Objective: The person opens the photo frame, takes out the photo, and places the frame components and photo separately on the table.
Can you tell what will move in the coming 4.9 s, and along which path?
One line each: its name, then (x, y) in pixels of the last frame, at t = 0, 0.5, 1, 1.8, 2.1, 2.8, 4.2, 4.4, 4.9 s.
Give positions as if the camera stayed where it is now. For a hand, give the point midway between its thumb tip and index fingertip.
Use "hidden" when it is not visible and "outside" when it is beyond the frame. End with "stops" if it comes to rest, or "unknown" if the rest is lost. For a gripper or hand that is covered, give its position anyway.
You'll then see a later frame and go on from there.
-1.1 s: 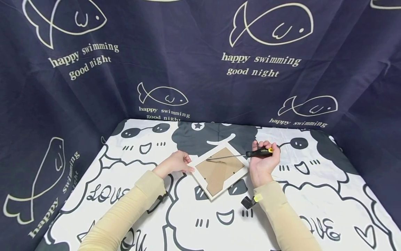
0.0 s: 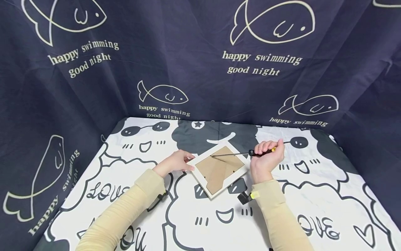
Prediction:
black and yellow screwdriver: (250, 153) (250, 157) (245, 158) (244, 170) (245, 164) (234, 137) (236, 143) (238, 143) (237, 147)
right hand: (280, 145) (278, 152) (270, 155) (267, 177) (269, 166) (253, 120) (255, 128) (258, 131) (258, 138)

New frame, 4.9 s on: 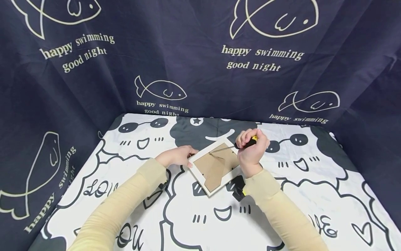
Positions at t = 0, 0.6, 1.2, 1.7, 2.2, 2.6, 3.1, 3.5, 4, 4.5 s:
black and yellow screwdriver: (236, 145) (238, 151) (245, 159) (242, 157) (235, 143) (234, 134) (239, 146) (235, 156) (233, 160) (229, 151)
right hand: (257, 137) (260, 148) (270, 159) (267, 157) (256, 135) (254, 120) (262, 137) (253, 158) (253, 166) (246, 151)

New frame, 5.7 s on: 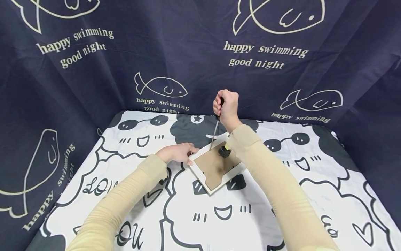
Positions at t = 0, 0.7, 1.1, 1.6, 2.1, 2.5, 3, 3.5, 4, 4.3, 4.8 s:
black and yellow screwdriver: (218, 118) (227, 130) (232, 145) (228, 140) (221, 128) (215, 119) (211, 119) (212, 119) (230, 128) (243, 125) (247, 116)
left hand: (199, 158) (200, 160) (201, 162) (201, 162) (200, 161) (200, 160) (200, 160) (200, 161) (200, 160) (199, 161) (208, 178)
right hand: (224, 97) (240, 116) (251, 141) (243, 133) (230, 111) (220, 99) (210, 94) (214, 97) (241, 112) (252, 111) (242, 118)

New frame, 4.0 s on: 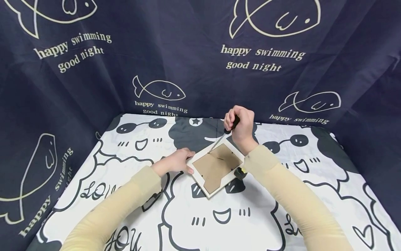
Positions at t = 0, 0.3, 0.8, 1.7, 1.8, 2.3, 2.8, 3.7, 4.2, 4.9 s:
black and yellow screwdriver: (227, 131) (240, 128) (245, 119) (230, 137) (230, 136) (231, 139) (231, 139) (237, 141) (241, 143) (244, 144)
left hand: (198, 163) (197, 163) (206, 181) (221, 192) (222, 192) (221, 191) (219, 191) (215, 190) (212, 188) (209, 187)
right hand: (238, 115) (249, 114) (240, 120) (228, 136) (228, 136) (227, 140) (228, 140) (235, 142) (238, 144) (243, 146)

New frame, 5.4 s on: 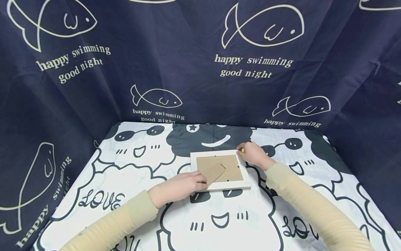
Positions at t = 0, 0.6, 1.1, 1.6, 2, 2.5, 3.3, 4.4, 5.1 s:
black and yellow screwdriver: (243, 150) (244, 151) (245, 151) (247, 153) (249, 156) (251, 158) (253, 160) (255, 151) (261, 140)
left hand: (206, 189) (198, 182) (196, 184) (195, 178) (194, 174) (194, 172) (194, 170) (198, 170) (200, 174)
right hand: (242, 151) (244, 153) (244, 153) (246, 155) (248, 157) (251, 161) (252, 164) (252, 153) (278, 119)

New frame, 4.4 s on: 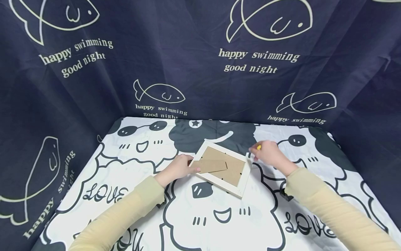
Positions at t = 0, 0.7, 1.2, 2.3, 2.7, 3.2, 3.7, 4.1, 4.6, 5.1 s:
black and yellow screwdriver: (259, 148) (266, 137) (255, 143) (238, 150) (242, 152) (242, 154) stops
right hand: (255, 150) (284, 116) (283, 136) (262, 144) (268, 144) (271, 145) (268, 151) (268, 150) (269, 152) (270, 154)

